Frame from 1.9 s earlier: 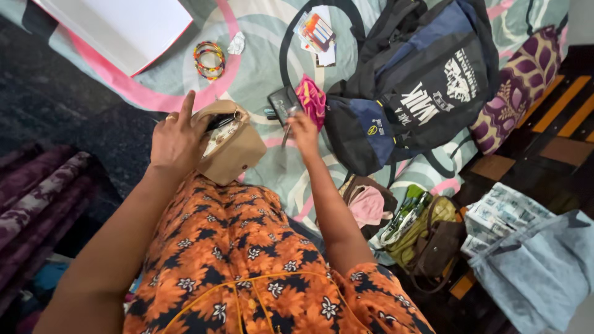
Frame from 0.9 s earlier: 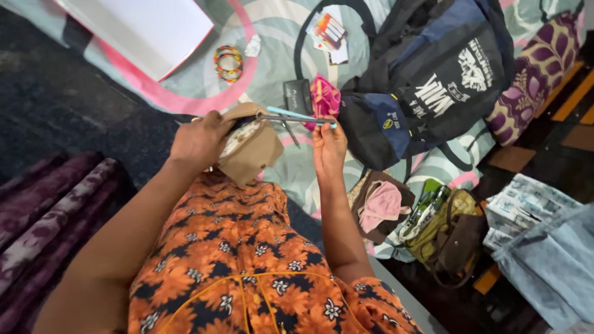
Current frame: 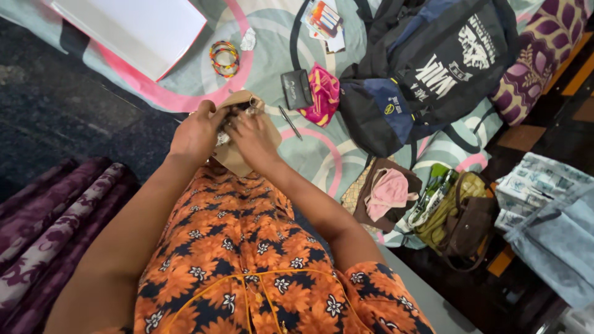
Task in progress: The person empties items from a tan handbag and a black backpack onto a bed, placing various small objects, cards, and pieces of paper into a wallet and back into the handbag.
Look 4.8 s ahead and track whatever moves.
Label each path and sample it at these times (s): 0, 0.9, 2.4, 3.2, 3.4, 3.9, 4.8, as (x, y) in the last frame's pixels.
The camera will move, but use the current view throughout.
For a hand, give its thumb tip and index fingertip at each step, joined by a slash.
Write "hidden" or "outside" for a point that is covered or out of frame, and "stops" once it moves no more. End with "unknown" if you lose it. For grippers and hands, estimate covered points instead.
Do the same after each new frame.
tan handbag: (243, 135) (285, 86) (313, 106) (363, 197) stops
silver and black pen: (290, 122) (286, 112) hidden (334, 149) stops
pink and yellow patterned cloth: (321, 95) (321, 95) (317, 98) (270, 115) (261, 111) (284, 121) (289, 124)
left hand: (212, 128)/(225, 110) (224, 133)/(241, 112) (226, 137)/(238, 119) (259, 114)/(257, 98) (259, 113)/(254, 101) (242, 122)/(225, 106) (277, 132)/(281, 124)
right hand: (235, 138)/(228, 125) (289, 130)/(292, 115) (317, 113)/(320, 112) (268, 148)/(298, 99) (268, 139)/(283, 106) (341, 121)/(331, 105) (298, 132)/(304, 120)

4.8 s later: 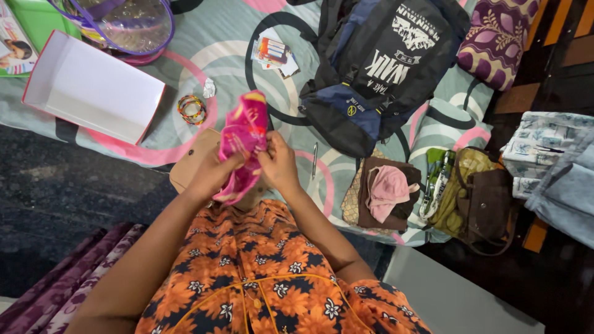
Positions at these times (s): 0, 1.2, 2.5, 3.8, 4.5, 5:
tan handbag: (206, 169) (206, 169) (206, 169) (241, 157) (230, 148) (212, 160)
pink and yellow patterned cloth: (243, 147) (263, 117) (257, 154) (209, 158) (209, 164) (200, 177)
left hand: (241, 157)/(246, 150) (192, 129)/(182, 93) (237, 146)/(230, 128) (206, 161)/(201, 160) (197, 161)/(206, 133) (198, 148)/(202, 151)
right hand: (262, 152)/(264, 141) (333, 139)/(349, 113) (267, 151)/(268, 132) (221, 179)/(220, 172) (215, 176)/(209, 163) (199, 163)/(211, 163)

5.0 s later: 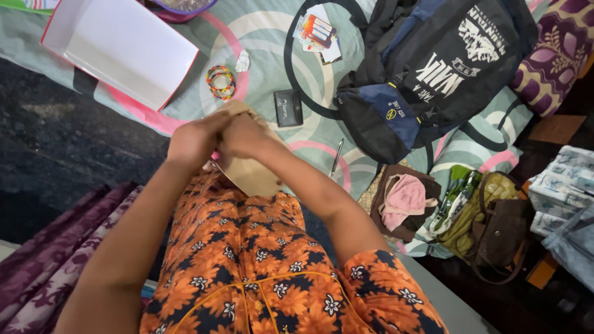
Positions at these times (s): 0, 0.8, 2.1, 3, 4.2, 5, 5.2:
tan handbag: (243, 153) (205, 140) (247, 163) (245, 159) (247, 165) (199, 183) (217, 170)
pink and yellow patterned cloth: (215, 155) (206, 127) hidden (235, 128) hidden hidden hidden
left hand: (220, 126)/(223, 128) (206, 132)/(185, 123) (234, 167)/(228, 164) (227, 168)/(232, 168) (232, 171)/(206, 167) (172, 196)/(178, 186) (189, 186)/(197, 180)
right hand: (218, 141)/(230, 142) (214, 141)/(212, 118) (238, 162)/(234, 154) (284, 147)/(274, 121) (266, 162)/(272, 153) (276, 119)/(295, 105) (279, 113)/(290, 102)

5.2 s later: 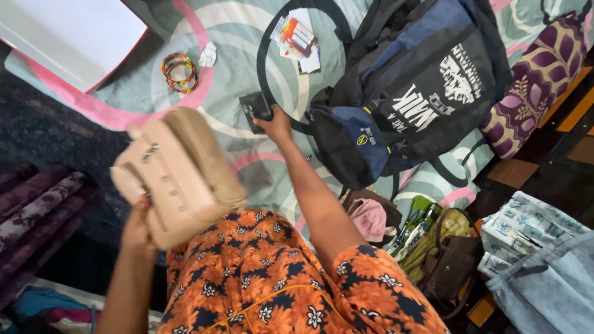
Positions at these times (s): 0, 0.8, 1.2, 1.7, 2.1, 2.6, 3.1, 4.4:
tan handbag: (179, 176) (245, 146) stops
black wallet: (256, 111) (275, 77) stops
stack of plastic cards with orange card: (297, 37) (297, 37) (289, 33) (297, 37) (268, 95) (270, 113) (252, 116) (206, 60)
bundle of white papers and cards: (308, 60) (308, 60) (308, 60) (308, 60) (308, 60) (308, 60) (308, 60) (282, 38)
left hand: (145, 197)/(154, 189) (222, 153)/(194, 145) (226, 150)/(206, 141) (222, 145)/(205, 135) (250, 108)/(249, 94) (246, 114)/(249, 110) (244, 123)/(246, 123) (206, 64)/(214, 65)
right hand: (253, 121)/(266, 110) (276, 71)/(283, 53) (283, 56)/(295, 26) (297, 51)/(304, 41) (272, 106)/(272, 96) (283, 123)/(285, 114) (255, 130)/(256, 118) (281, 68)/(296, 40)

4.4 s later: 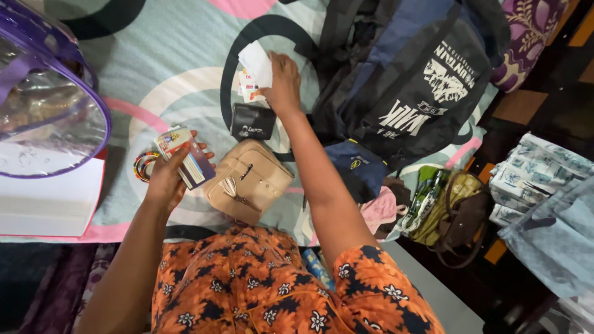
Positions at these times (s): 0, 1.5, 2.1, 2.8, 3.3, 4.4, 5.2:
stack of plastic cards with orange card: (186, 156) (188, 152) (182, 139) (211, 164) (214, 170) (225, 170) (220, 185)
bundle of white papers and cards: (254, 70) (251, 74) (276, 84) (270, 140) (265, 160) (290, 162) (235, 198)
left hand: (187, 145)/(194, 135) (210, 146)/(204, 141) (196, 126)/(187, 128) (232, 164)/(226, 162) (239, 178)/(232, 168) (239, 172)/(240, 159) (234, 183)/(241, 171)
right hand: (264, 91)/(270, 57) (260, 93)/(269, 59) (270, 93)/(277, 81) (270, 147)/(271, 134) (262, 168)/(264, 157) (278, 165)/(276, 150) (235, 231)/(248, 165)

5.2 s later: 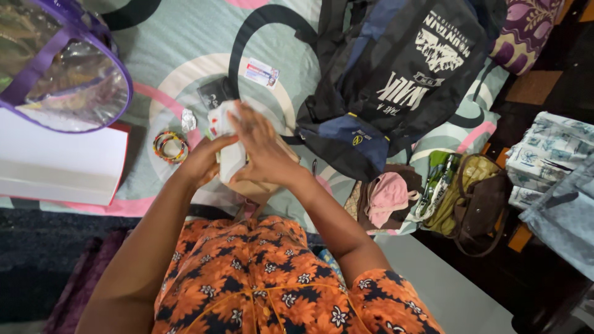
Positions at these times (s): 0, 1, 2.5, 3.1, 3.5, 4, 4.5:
stack of plastic cards with orange card: (219, 139) (200, 129) (321, 238) (367, 255) (386, 234) (401, 218) (426, 207)
bundle of white papers and cards: (229, 144) (217, 134) (326, 241) (371, 255) (388, 233) (403, 217) (428, 206)
white card with red and blue print: (261, 73) (237, 128) (318, 243) (361, 258) (381, 237) (395, 219) (428, 203)
dark brown handbag: (482, 207) (482, 207) (482, 207) (482, 207) (464, 203) (502, 223) (508, 223)
left hand: (232, 138)/(240, 132) (207, 121)/(225, 116) (322, 240)/(319, 237) (391, 214)/(392, 208) (417, 183)/(421, 179) (461, 203)/(462, 199) (479, 209)/(477, 206)
right hand: (232, 180)/(238, 111) (244, 134)/(249, 120) (332, 253)/(338, 238) (372, 260)/(374, 250) (390, 238)/(399, 225) (401, 219)/(427, 202) (436, 210)/(435, 203)

